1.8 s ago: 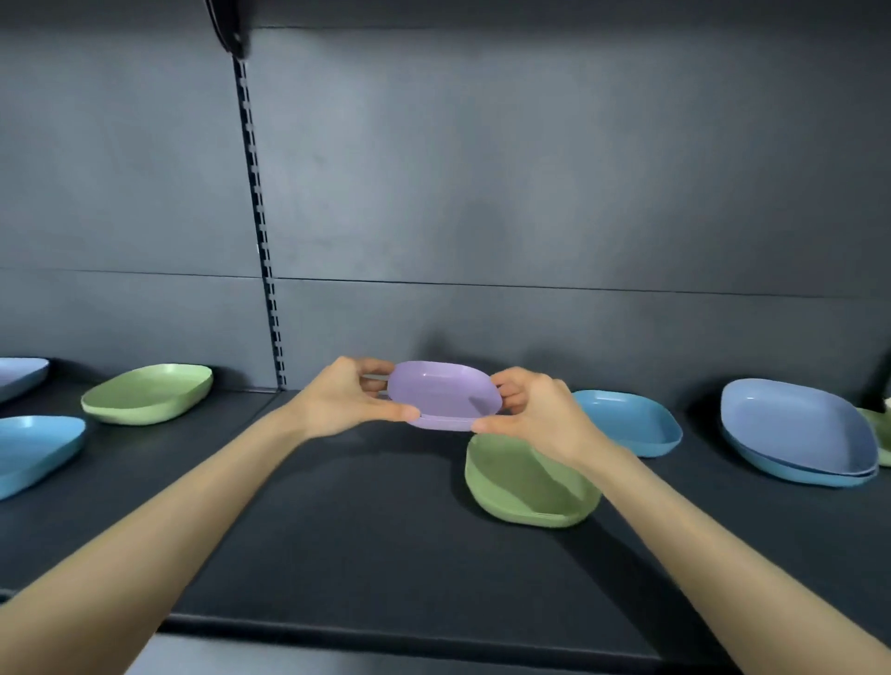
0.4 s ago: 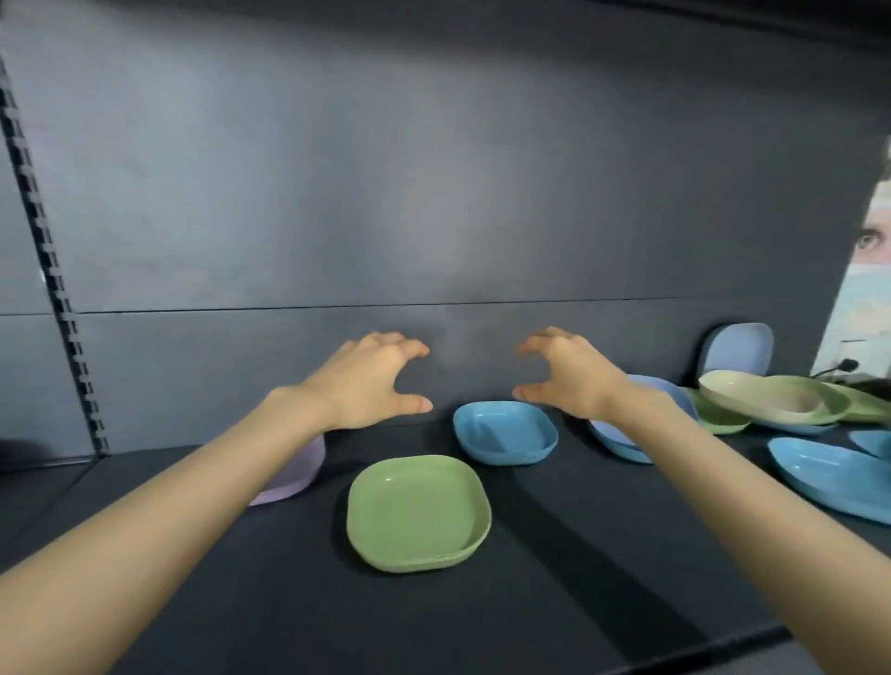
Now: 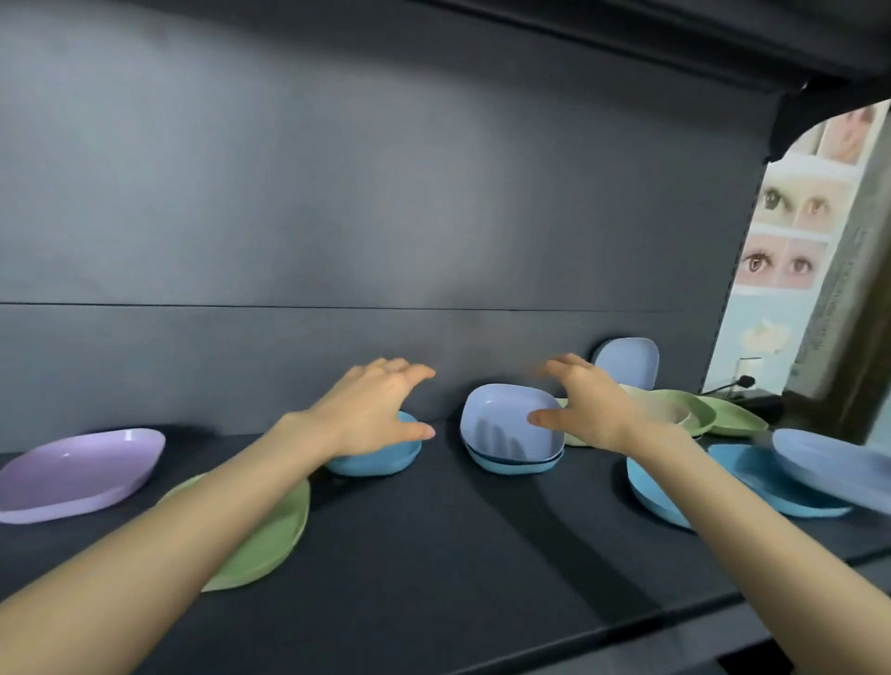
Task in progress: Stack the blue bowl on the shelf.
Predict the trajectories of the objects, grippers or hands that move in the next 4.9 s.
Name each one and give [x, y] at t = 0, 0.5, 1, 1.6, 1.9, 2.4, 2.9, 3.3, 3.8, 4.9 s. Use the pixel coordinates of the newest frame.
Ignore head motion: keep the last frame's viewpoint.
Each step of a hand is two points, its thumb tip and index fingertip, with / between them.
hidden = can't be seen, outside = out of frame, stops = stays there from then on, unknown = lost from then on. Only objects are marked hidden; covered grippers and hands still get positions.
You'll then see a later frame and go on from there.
periwinkle blue square bowl: [510, 422] [510, 422] [517, 420] [502, 402] [453, 432] [435, 522] [441, 532] stops
sky blue bowl: [657, 494] [657, 494] [657, 494] [657, 494] [657, 494] [657, 494] [657, 494] [657, 494] [657, 494] [545, 420]
left hand: [439, 422]/[436, 359] [515, 464]/[490, 404] [522, 463]/[490, 410] [491, 439]/[469, 390] [443, 476]/[418, 423] [426, 583]/[406, 517] [426, 585]/[394, 517] [471, 548]/[448, 505] [685, 543]/[645, 476] [545, 454]/[526, 420]
right hand: [526, 411]/[532, 365] [565, 433]/[564, 392] [545, 427]/[545, 391] [533, 414]/[536, 371] [487, 453]/[495, 391] [463, 551]/[482, 469] [471, 546]/[489, 477] [578, 502]/[581, 470] [751, 523]/[757, 490] [593, 447]/[587, 406]

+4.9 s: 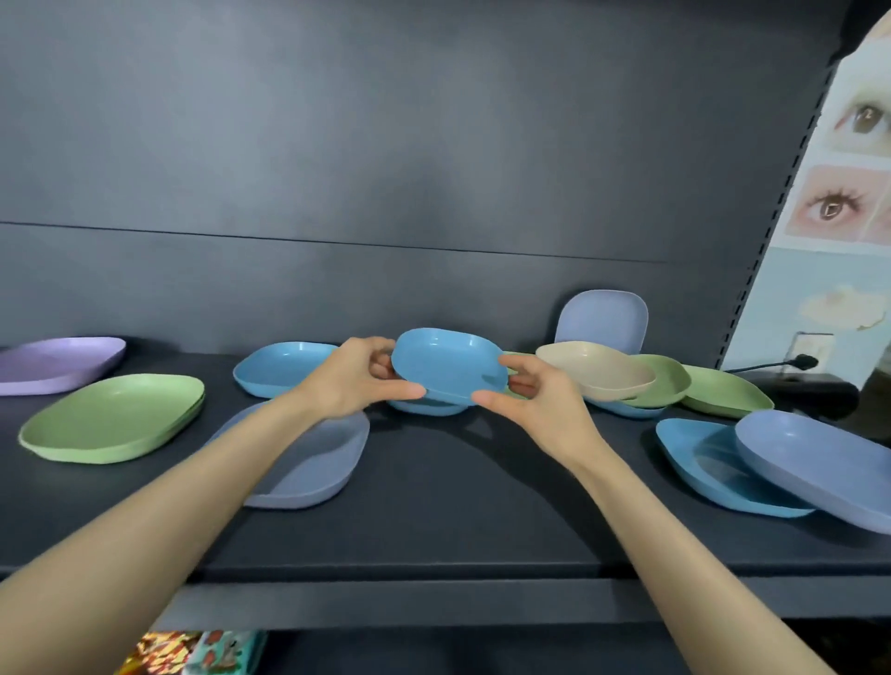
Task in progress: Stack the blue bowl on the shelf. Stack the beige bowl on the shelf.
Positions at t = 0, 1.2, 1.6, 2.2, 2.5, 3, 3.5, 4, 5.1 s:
sky blue bowl: [450, 365] [425, 379] [417, 360] [308, 324] [289, 341] [284, 358] stops
sky blue bowl: [432, 406] [426, 408] [417, 389] [303, 351] [280, 368] [274, 385] [272, 387] hidden hidden
left hand: [420, 395]/[416, 360] [398, 411]/[401, 381] [392, 389]/[397, 358] [275, 342]/[276, 315] [249, 363]/[257, 344] [235, 381]/[253, 363] [256, 357]/[272, 327] [399, 299]/[417, 255] [596, 399]/[572, 347]
right hand: [472, 393]/[494, 353] [439, 414]/[468, 369] [438, 393]/[456, 357] [331, 355]/[353, 329] [307, 372]/[328, 344] [298, 388]/[333, 356] [319, 373]/[344, 348] [489, 315]/[508, 275] [652, 381]/[650, 348]

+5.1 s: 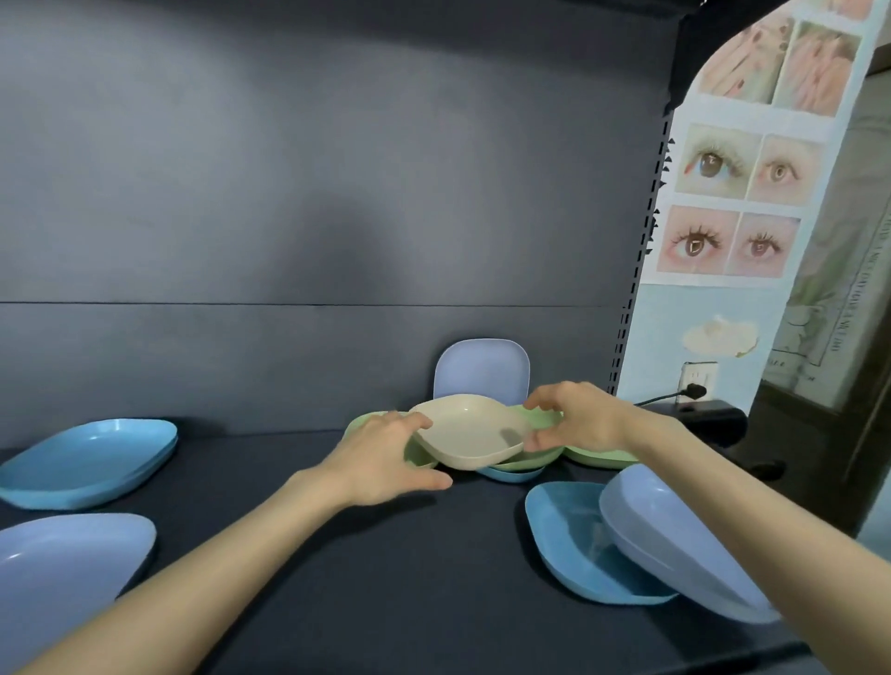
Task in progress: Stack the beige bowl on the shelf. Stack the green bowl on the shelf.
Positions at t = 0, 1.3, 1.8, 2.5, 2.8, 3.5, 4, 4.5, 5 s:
beige bowl: [469, 429] [311, 422] [258, 465] [264, 481] stops
green bowl: [365, 426] [365, 426] [365, 426] [365, 426] [365, 426] [393, 443] [328, 392] outside outside
left hand: [454, 474]/[436, 410] [257, 479]/[244, 430] [192, 511]/[168, 459] [222, 485]/[230, 445] [310, 454]/[314, 421] [378, 443]/[353, 434] [294, 416]/[300, 381] outside outside
right hand: [520, 444]/[523, 403] [348, 455]/[371, 418] [281, 500]/[316, 470] [303, 495]/[320, 480] [388, 474]/[413, 445] [406, 471]/[433, 465] [354, 427]/[380, 396] outside/[75, 403] outside

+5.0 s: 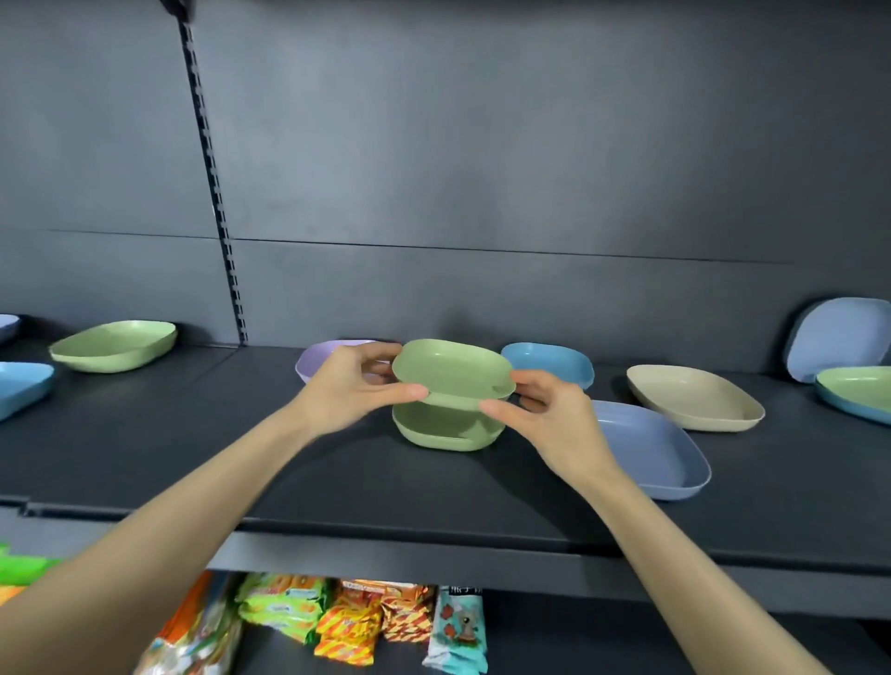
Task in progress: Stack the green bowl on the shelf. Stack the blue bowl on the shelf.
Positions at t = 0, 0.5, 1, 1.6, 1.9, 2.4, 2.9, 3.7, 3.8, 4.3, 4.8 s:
green bowl: [454, 372] [449, 392] [445, 399] [444, 404] [442, 405] [427, 403] stops
left hand: [422, 394]/[421, 356] [417, 417]/[410, 378] [413, 425]/[408, 385] [413, 428]/[411, 403] [412, 432]/[408, 414] [543, 323]/[536, 259] outside outside outside outside outside
right hand: [479, 403]/[500, 371] [466, 417]/[492, 383] [460, 429]/[487, 389] [457, 441]/[472, 408] [454, 441]/[479, 411] [660, 325]/[666, 277] outside outside outside outside outside

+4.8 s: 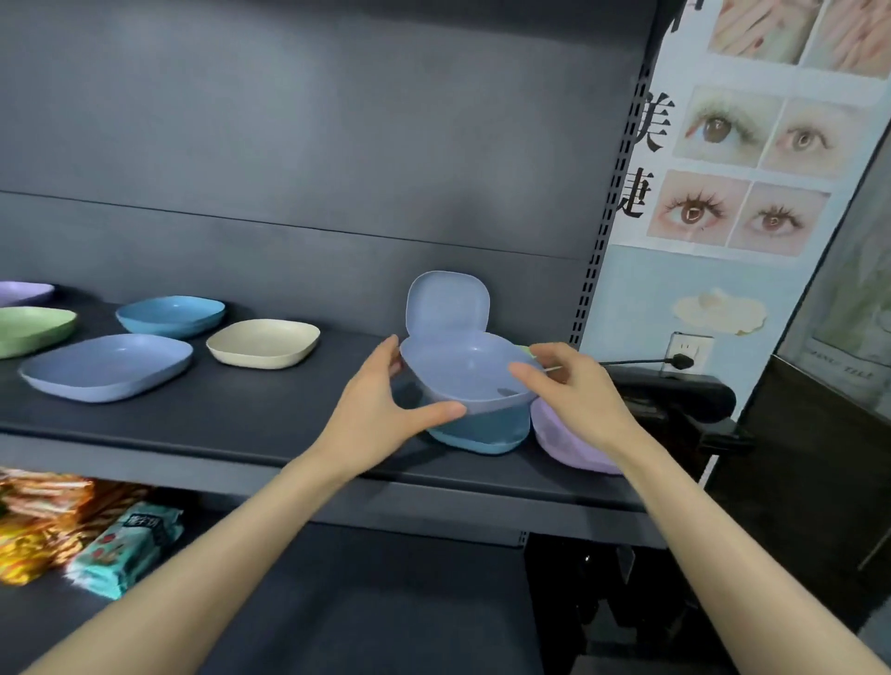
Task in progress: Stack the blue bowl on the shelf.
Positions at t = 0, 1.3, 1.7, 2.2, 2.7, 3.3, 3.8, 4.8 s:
periwinkle blue square bowl: [469, 370] [106, 332] [88, 338] [92, 354] [92, 355] [79, 362] stops
left hand: [463, 409]/[430, 340] [29, 347]/[41, 311] outside/[35, 319] [29, 370]/[62, 332] [33, 375]/[68, 346] [101, 296]/[130, 260] [326, 270]/[339, 223] [416, 310]/[413, 304]
right hand: [515, 365]/[523, 350] [111, 352]/[152, 316] [88, 358]/[135, 328] [92, 380]/[124, 351] [84, 383]/[150, 352] [233, 316]/[267, 287] [413, 276]/[432, 241] [476, 293]/[485, 292]

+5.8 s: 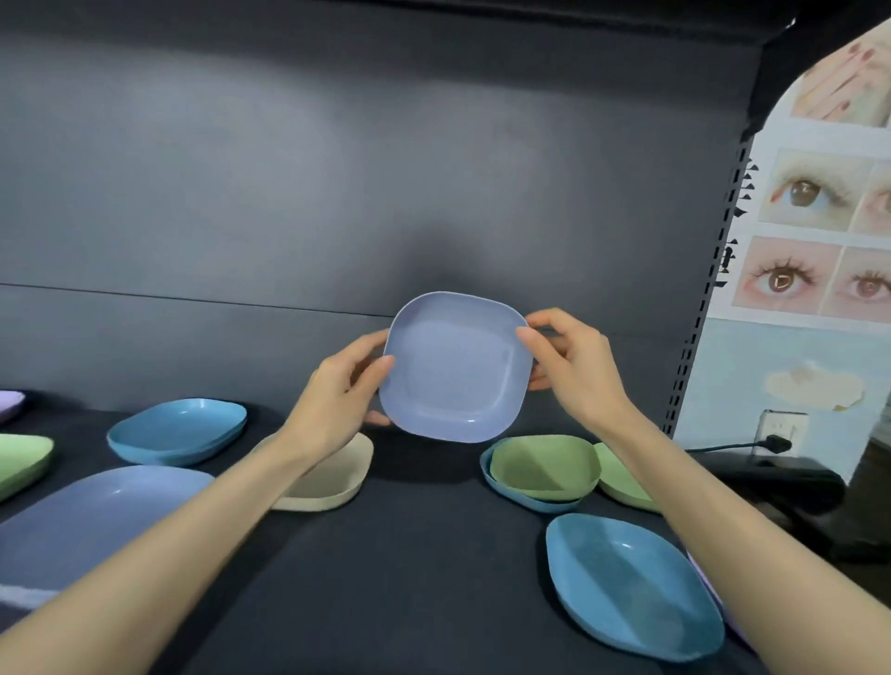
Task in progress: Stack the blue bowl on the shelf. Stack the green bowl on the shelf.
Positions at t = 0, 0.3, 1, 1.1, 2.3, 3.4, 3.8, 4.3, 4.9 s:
periwinkle blue square bowl: [455, 366] [363, 385] [78, 476] [52, 490] [123, 510] [133, 515] stops
left hand: [387, 352]/[407, 327] [269, 361]/[288, 326] outside outside outside/[31, 490] outside/[11, 513] [108, 482]/[154, 395] [436, 444]/[449, 363] [547, 470]/[532, 410]
right hand: [522, 328]/[517, 332] [440, 342]/[429, 344] [123, 469]/[150, 433] [77, 498]/[92, 453] [57, 579]/[122, 484] [45, 608]/[116, 514] [241, 480]/[296, 417] [545, 441]/[569, 378] [624, 473]/[621, 426]

